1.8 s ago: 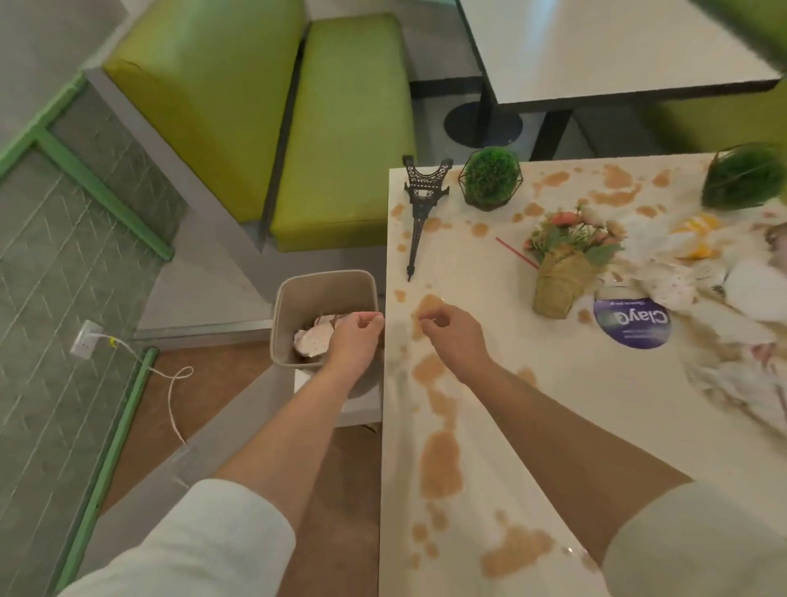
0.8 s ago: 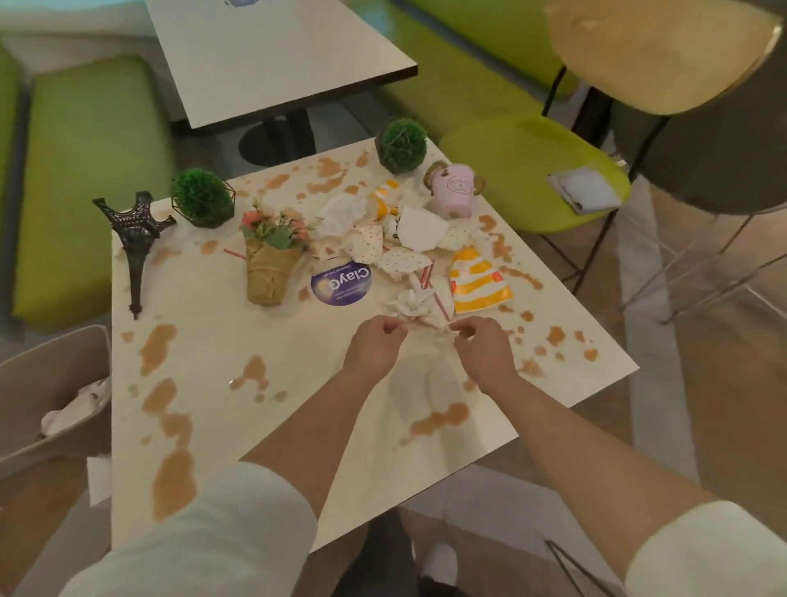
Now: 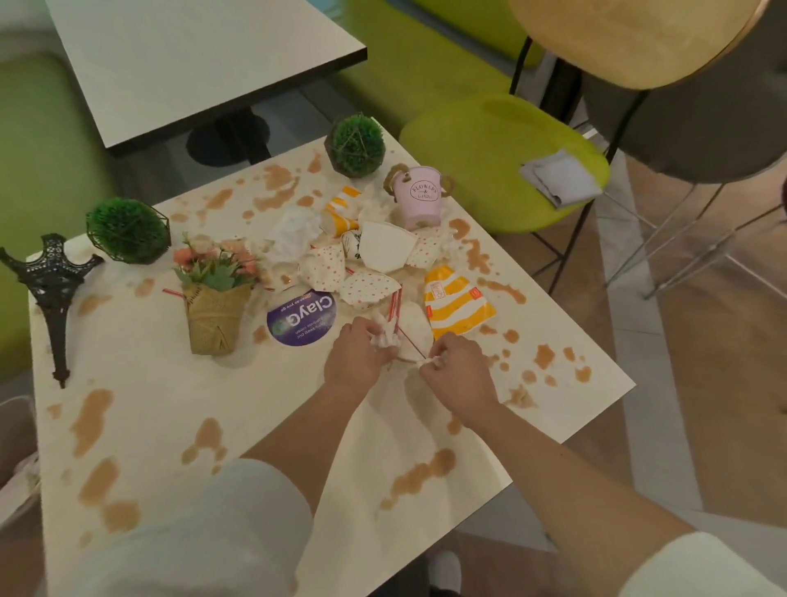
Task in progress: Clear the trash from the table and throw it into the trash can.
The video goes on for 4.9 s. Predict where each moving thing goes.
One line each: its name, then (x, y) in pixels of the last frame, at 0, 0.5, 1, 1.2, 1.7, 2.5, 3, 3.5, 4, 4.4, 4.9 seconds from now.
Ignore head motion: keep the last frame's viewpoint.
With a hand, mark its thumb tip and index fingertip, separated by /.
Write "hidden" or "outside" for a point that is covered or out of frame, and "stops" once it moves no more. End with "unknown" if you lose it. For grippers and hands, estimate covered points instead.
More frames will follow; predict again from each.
crumpled white tissue: (385, 335) (345, 322) (219, 357) (130, 402) outside outside hidden hidden hidden hidden hidden
crumpled white tissue: (430, 362) (421, 338) (276, 415) (167, 433) outside outside hidden hidden hidden hidden hidden
red straw: (392, 305) (392, 305) (392, 305) (392, 305) (392, 305) (392, 305) (392, 305) (377, 314) (361, 323) (358, 329) (358, 328)
red straw: (412, 343) (412, 343) (412, 343) (412, 343) (412, 343) (412, 343) (412, 343) (412, 343) (412, 343) (385, 335) (375, 331)
left hand: (398, 347)/(376, 332) (345, 328)/(336, 319) (217, 374)/(228, 365) (120, 405)/(134, 403) outside outside (96, 401)/(106, 407) (289, 341)/(292, 352) (353, 327)/(354, 332) (355, 337)/(347, 339) (347, 345)/(347, 354)
right hand: (431, 367)/(430, 360) (424, 336)/(418, 324) (279, 393)/(287, 379) (183, 409)/(180, 403) outside outside (142, 396)/(145, 401) (351, 337)/(350, 344) (399, 343)/(398, 332) (392, 347)/(406, 359) (385, 349)/(390, 347)

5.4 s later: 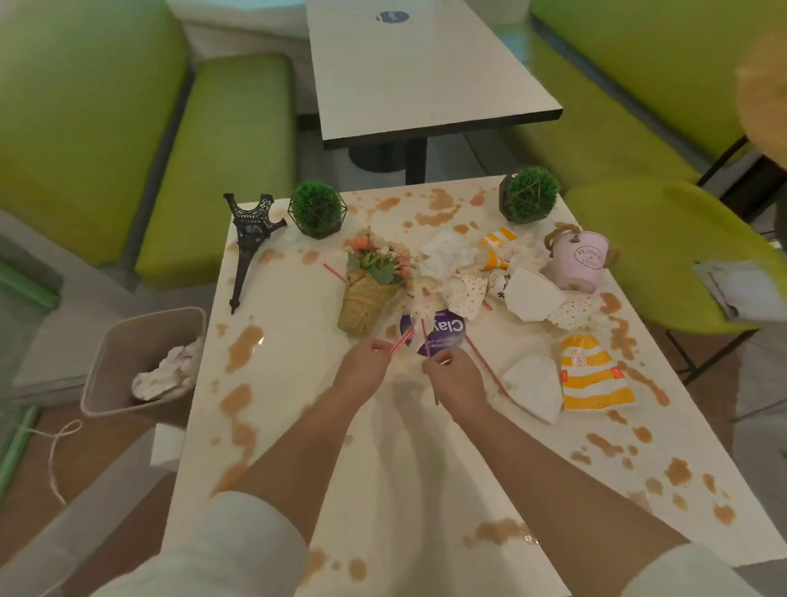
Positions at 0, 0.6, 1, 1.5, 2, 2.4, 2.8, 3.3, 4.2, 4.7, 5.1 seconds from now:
red straw: (401, 341) (245, 333) (115, 346) hidden hidden hidden hidden hidden hidden hidden hidden
red straw: (430, 361) (305, 358) (220, 354) (177, 343) (187, 366) (187, 366) (187, 366) (187, 366) hidden hidden hidden
flattened polka-dot paper cup: (425, 304) (374, 355) (374, 355) (374, 355) (374, 355) (374, 355) (385, 353) (362, 357) (144, 363) (167, 376) (167, 376)
left hand: (383, 353)/(393, 349) (231, 353)/(251, 356) (133, 372)/(143, 355) (107, 359)/(118, 360) (209, 342)/(217, 349) (333, 357)/(330, 347) (372, 361)/(367, 351) (338, 350)/(339, 340) (103, 366)/(108, 367) (136, 354)/(142, 352) (244, 334)/(250, 340)
right hand: (427, 363)/(430, 366) (286, 368)/(290, 362) (183, 361)/(192, 354) (142, 342)/(155, 334) (249, 340)/(254, 348) (384, 354)/(380, 341) (399, 362)/(405, 351) (376, 357)/(375, 359) (179, 352)/(174, 344) (205, 357)/(200, 349) (291, 357)/(286, 344)

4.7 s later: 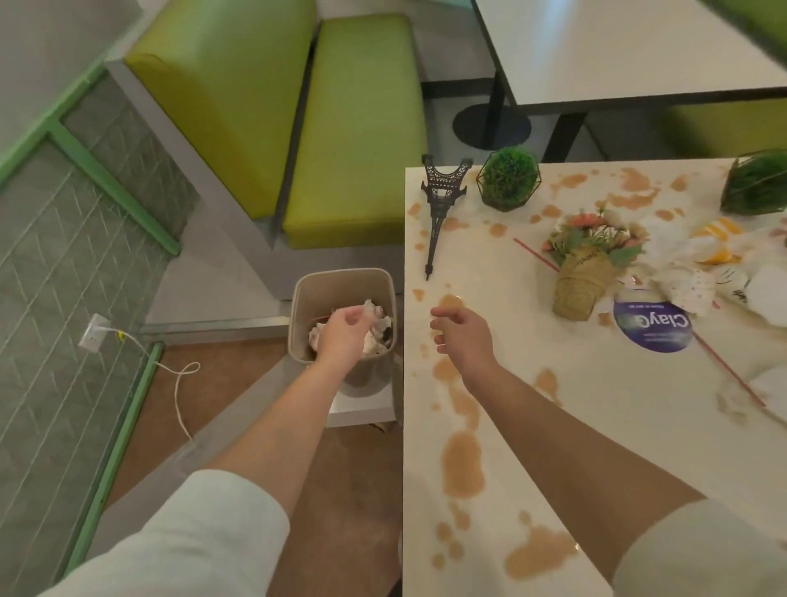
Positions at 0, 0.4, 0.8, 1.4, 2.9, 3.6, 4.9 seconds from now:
red straw: (728, 369) (728, 369) (728, 369) (728, 369) (674, 344) (663, 340) (368, 306)
small white paper scrap: (733, 400) (733, 400) (733, 400) (733, 400) (666, 373) (662, 374) hidden
left hand: (369, 309)/(363, 307) (496, 303)/(495, 309) (665, 346)/(658, 353) (752, 386)/(742, 393) (674, 377)/(681, 374) (667, 363)/(660, 365) (331, 293)/(327, 287)
right hand: (442, 321)/(433, 312) (550, 333)/(541, 318) (723, 379)/(709, 363) outside (721, 365)/(742, 376) (727, 369)/(731, 357) (377, 314)/(376, 313)

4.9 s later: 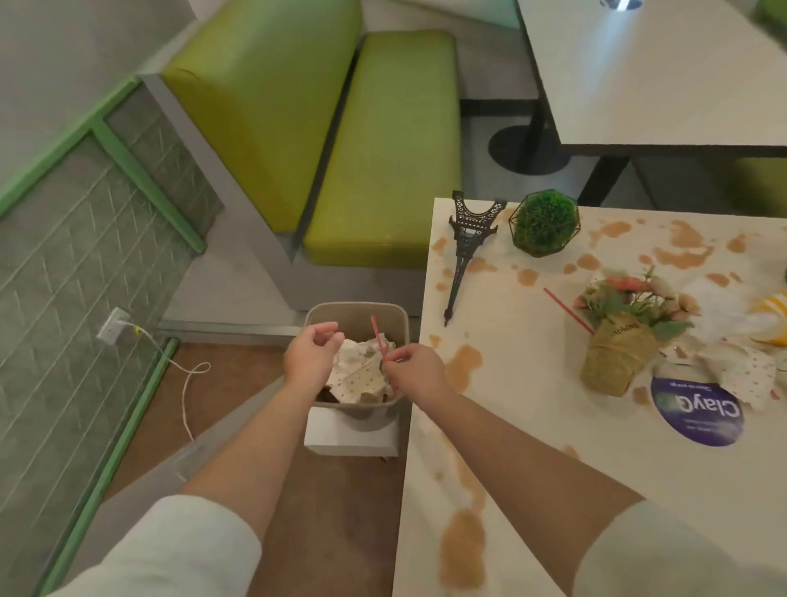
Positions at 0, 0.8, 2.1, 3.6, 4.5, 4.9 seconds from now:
red straw: (379, 340) (333, 343) (333, 343) hidden hidden hidden
flattened white paper cup: outside outside outside (763, 406) (709, 381) (575, 375)
small crumpled white tissue: hidden hidden hidden outside outside (750, 410)
left hand: (339, 335)/(336, 326) (425, 376)/(428, 375) outside outside outside (693, 420)/(637, 395)
right hand: (385, 364)/(384, 363) (468, 395)/(461, 389) outside outside outside (757, 404)/(755, 390)

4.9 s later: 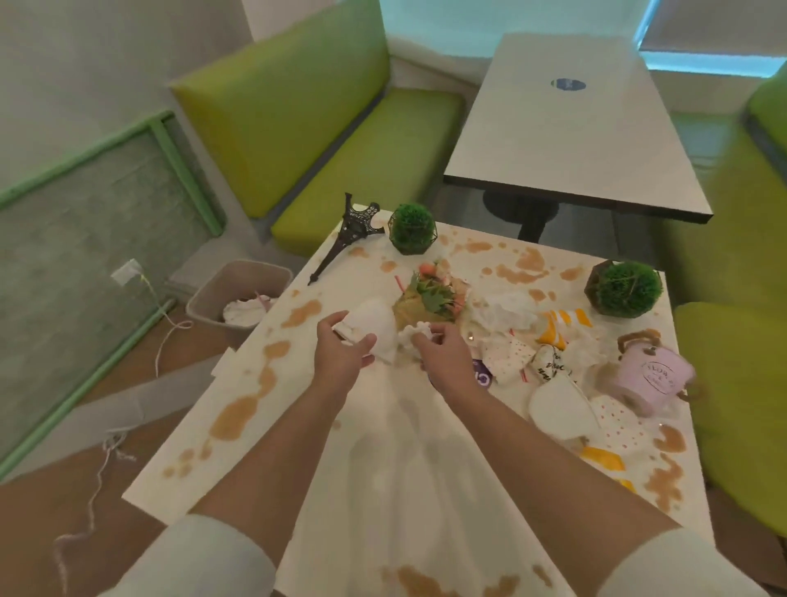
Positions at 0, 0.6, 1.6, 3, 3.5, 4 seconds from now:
flattened white paper cup: (370, 329) (246, 293) (234, 312) stops
small crumpled white tissue: (414, 337) (270, 293) hidden hidden hidden hidden
red straw: (400, 283) (400, 283) (400, 283) (406, 297) (379, 287) (265, 274)
left hand: (374, 336)/(348, 316) (217, 286)/(205, 271) (244, 268)/(247, 271) (401, 284)/(403, 280) (363, 272)/(365, 270) (255, 281)/(259, 278)
right hand: (415, 332)/(426, 327) (269, 293)/(277, 292) (275, 271)/(282, 268) (339, 322)/(351, 305) (337, 320)/(351, 304) (323, 330)/(355, 303)

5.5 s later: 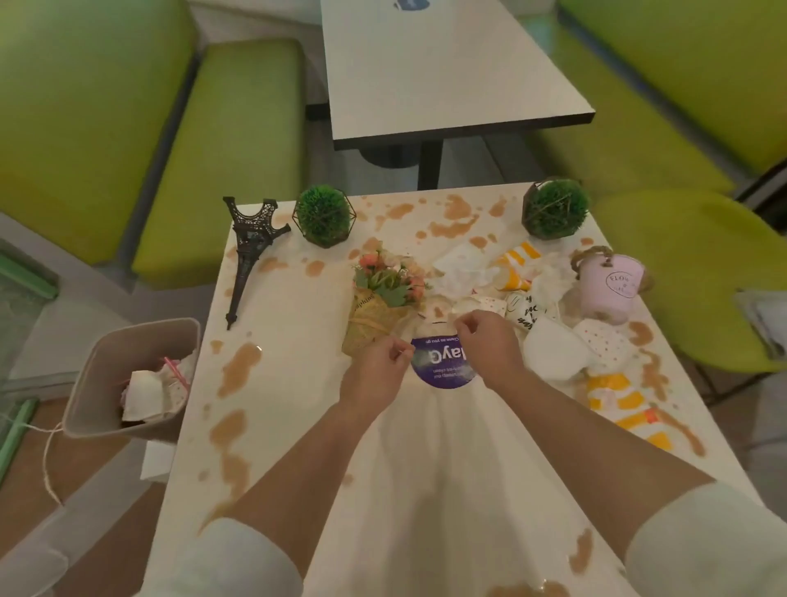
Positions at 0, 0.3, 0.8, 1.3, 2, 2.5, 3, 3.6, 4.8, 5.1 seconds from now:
flattened polka-dot paper cup: (483, 306) (474, 322) (457, 343) (432, 334) (346, 234) (337, 226) (326, 227) (154, 301) (86, 390) (86, 390)
folded white paper piece: (461, 261) (461, 261) (461, 261) (461, 261) (432, 253) (410, 247) (395, 223) (210, 265) (146, 346) (130, 366)
left hand: (407, 349)/(409, 350) (427, 353)/(427, 353) (440, 344)/(435, 337) (437, 342)/(410, 329) (344, 249)/(328, 235) (335, 242)/(312, 229) (325, 245)/(302, 233) (166, 312)/(138, 306) (146, 355)/(154, 358) (252, 319)/(259, 323)
right hand: (464, 320)/(458, 325) (495, 319)/(469, 297) (471, 323)/(473, 321) (445, 326)/(455, 332) (417, 227)/(414, 235) (403, 250)/(405, 245) (410, 218)/(415, 215) (246, 264)/(252, 262) (185, 335)/(182, 338) (295, 302)/(293, 310)

